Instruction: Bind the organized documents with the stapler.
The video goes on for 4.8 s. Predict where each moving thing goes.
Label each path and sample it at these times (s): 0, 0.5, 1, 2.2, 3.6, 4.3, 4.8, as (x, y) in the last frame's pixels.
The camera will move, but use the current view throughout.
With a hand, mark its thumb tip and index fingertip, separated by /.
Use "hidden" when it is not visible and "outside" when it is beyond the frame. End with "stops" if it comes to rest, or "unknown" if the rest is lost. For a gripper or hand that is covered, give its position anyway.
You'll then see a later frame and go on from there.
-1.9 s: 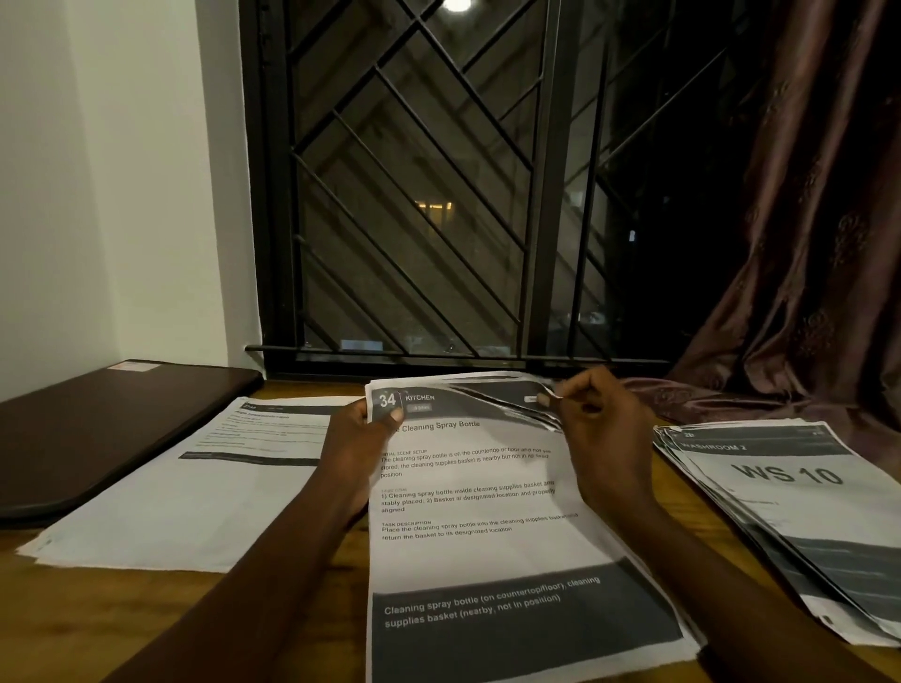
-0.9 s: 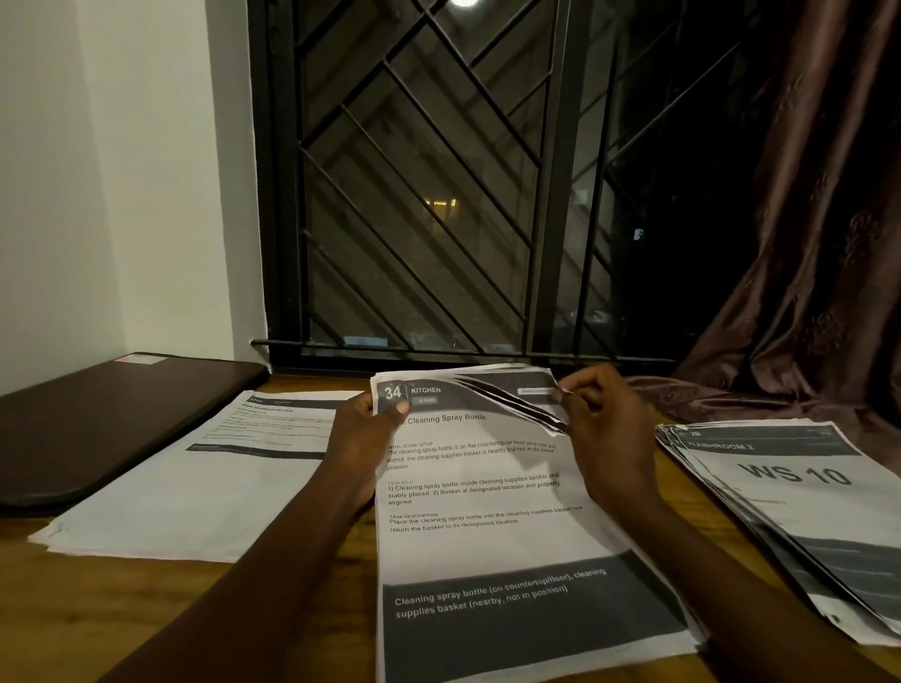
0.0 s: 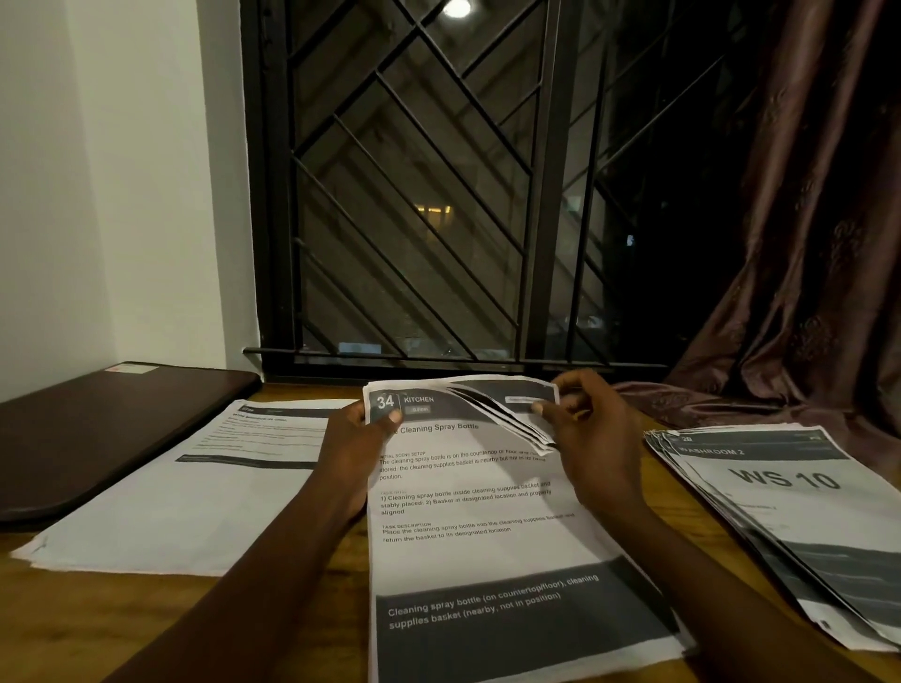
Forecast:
paper stack with '34 Kitchen' cover: (500, 524) (497, 522) (495, 524) (492, 527) (497, 450) (476, 331) (479, 402)
left hand: (403, 419)/(403, 410) (401, 418)/(403, 411) (401, 419)/(405, 412) (401, 419)/(405, 411) (440, 409)/(448, 396) (425, 326)/(422, 306) (412, 389)/(427, 368)
right hand: (538, 400)/(551, 388) (518, 422)/(530, 422) (509, 434)/(560, 374) (494, 417)/(524, 381) (538, 399)/(533, 387) (527, 299)/(536, 263) (552, 259)/(536, 258)

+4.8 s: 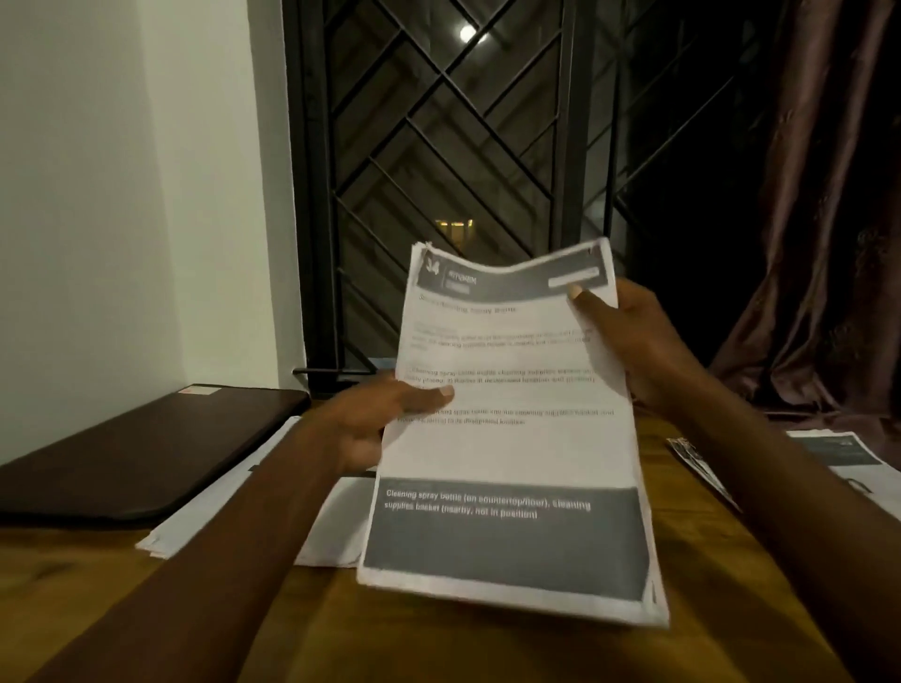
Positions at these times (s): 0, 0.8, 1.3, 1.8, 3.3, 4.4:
paper stack with '34 Kitchen' cover: (512, 415) (474, 533) (455, 531) (452, 529) (466, 547) (467, 548)
blue and black stapler: hidden hidden hidden (539, 459) (515, 460) (517, 472)
left hand: (454, 406)/(465, 386) (494, 415)/(490, 435) (451, 412)/(464, 431) (473, 419)/(471, 446) (511, 485)/(503, 458) (503, 489)/(501, 465)
right hand: (572, 288)/(558, 287) (499, 432)/(486, 428) (476, 460)/(469, 436) (500, 458)/(504, 452) (502, 473)/(505, 461) (502, 490)/(503, 467)

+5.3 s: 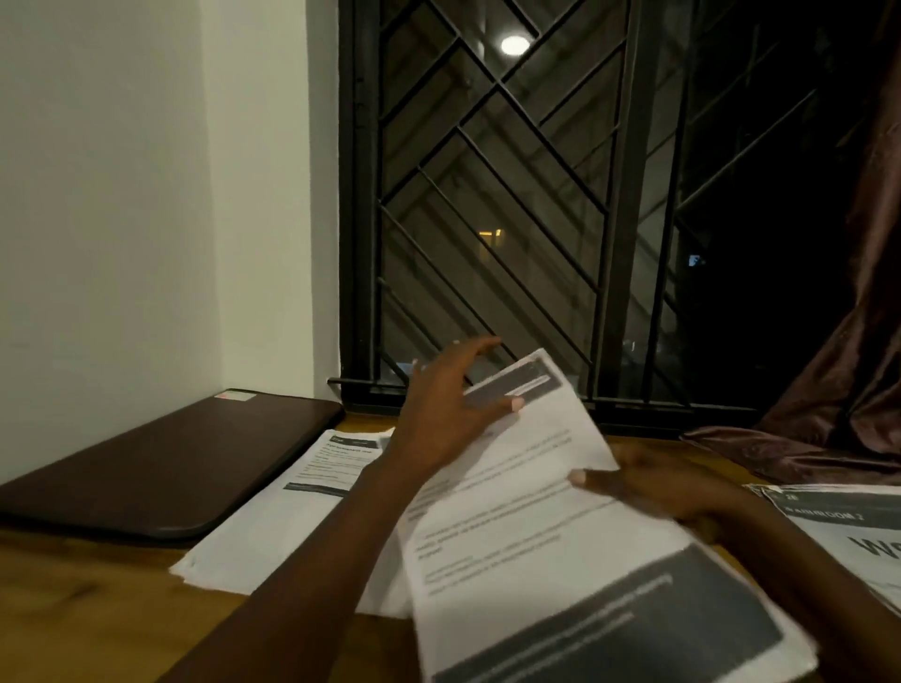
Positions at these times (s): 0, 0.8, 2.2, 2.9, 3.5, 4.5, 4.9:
paper stack with '34 Kitchen' cover: (542, 528) (395, 509) (362, 505) stops
paper stack with 'WS 10' cover: (859, 542) hidden outside outside (725, 336) (692, 437) (669, 429)
left hand: (523, 397)/(502, 347) (309, 518)/(314, 486) (894, 536)/(863, 523) (837, 493)/(842, 460) (595, 288)/(580, 261) (574, 381)/(567, 361) (569, 425)/(557, 410)
right hand: (572, 476)/(558, 476) (453, 490)/(485, 473) outside outside (715, 341)/(727, 311) (695, 365)/(706, 346) (676, 396)/(693, 382)

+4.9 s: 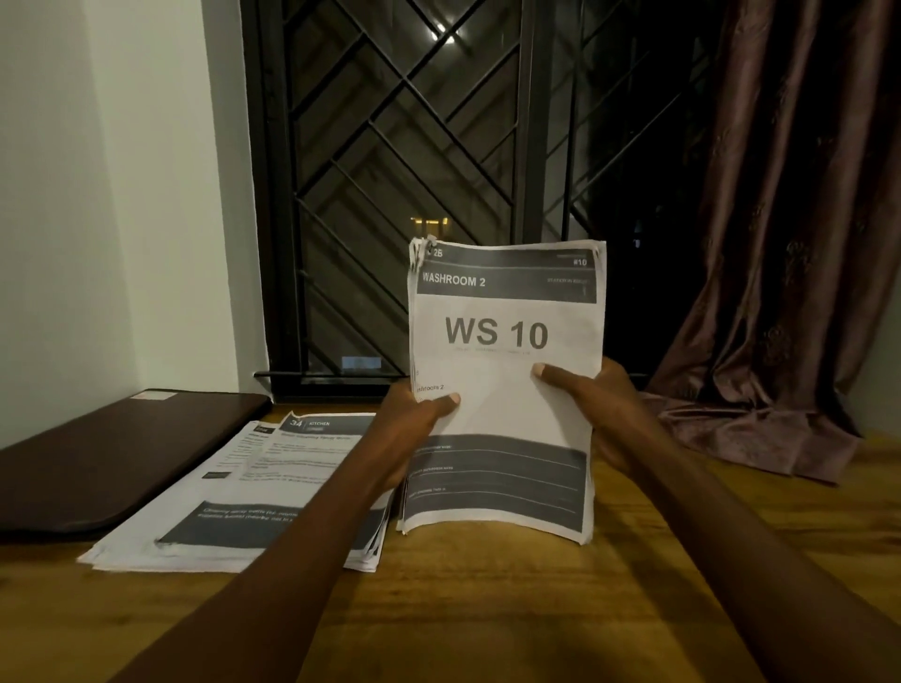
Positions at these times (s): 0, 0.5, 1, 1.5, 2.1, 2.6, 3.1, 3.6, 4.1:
paper stack with 'WS 10' cover: (503, 383) (491, 374) (494, 503) (494, 537) (500, 527) (500, 520) (498, 515) stops
left hand: (457, 393)/(449, 381) (447, 402)/(449, 384) (417, 409)/(425, 404) (427, 428)/(437, 420) (430, 431)/(430, 438) (424, 427)/(426, 435) (419, 421)/(420, 429) stops
right hand: (538, 361)/(554, 349) (539, 334)/(546, 327) (523, 433)/(516, 430) (529, 402)/(523, 414) (542, 421)/(546, 419) (545, 415)/(553, 414) (530, 430)/(532, 425) (542, 416)/(561, 394) (554, 416)/(554, 412)

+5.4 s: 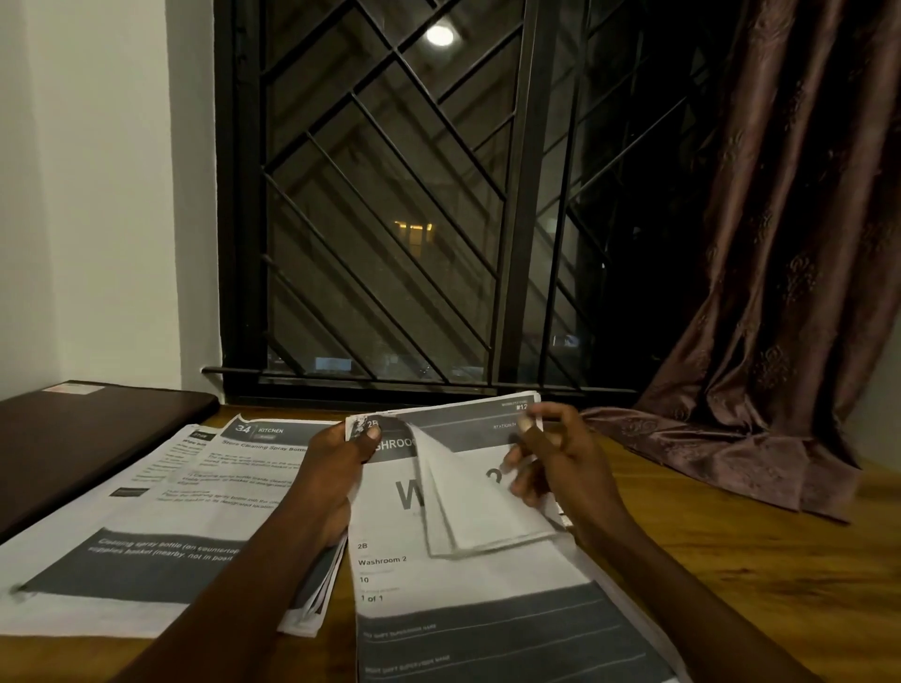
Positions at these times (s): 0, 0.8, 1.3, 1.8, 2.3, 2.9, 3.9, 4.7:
right hand: (525, 417)/(522, 416) (546, 431)/(543, 430) (526, 428)/(519, 415) (484, 477)/(484, 477) (543, 429)/(537, 431) (558, 426)/(545, 416) (486, 464)/(506, 440) (532, 436)/(542, 404)

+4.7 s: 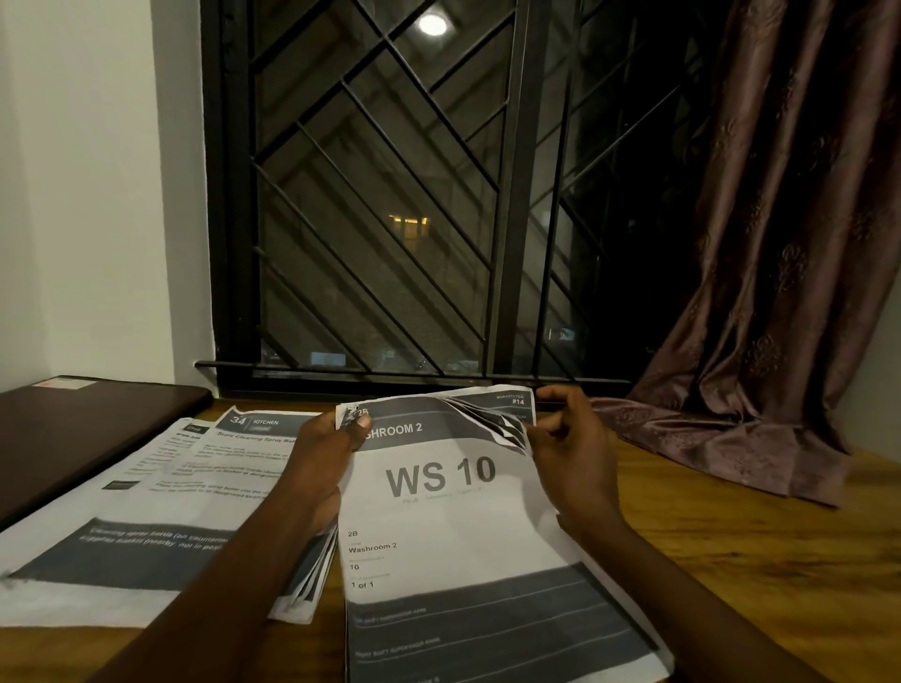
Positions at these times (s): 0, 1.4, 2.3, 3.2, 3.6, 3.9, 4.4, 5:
paper stack with 'WS 10' cover: (465, 535) (464, 534) (462, 532) (461, 531) (468, 495) (482, 394) stops
left hand: (372, 414)/(377, 422) (372, 417)/(378, 424) (368, 413)/(372, 421) (372, 408)/(373, 417) (371, 398)/(379, 387) (418, 340)/(424, 315) (425, 349)/(416, 323) (411, 371)/(420, 348)
right hand: (525, 425)/(536, 393) (525, 424)/(532, 400) (512, 422)/(527, 426) (507, 406)/(550, 380) (501, 445)/(501, 435) (547, 334)/(533, 341) (542, 307)/(560, 293) (581, 247)/(560, 250)

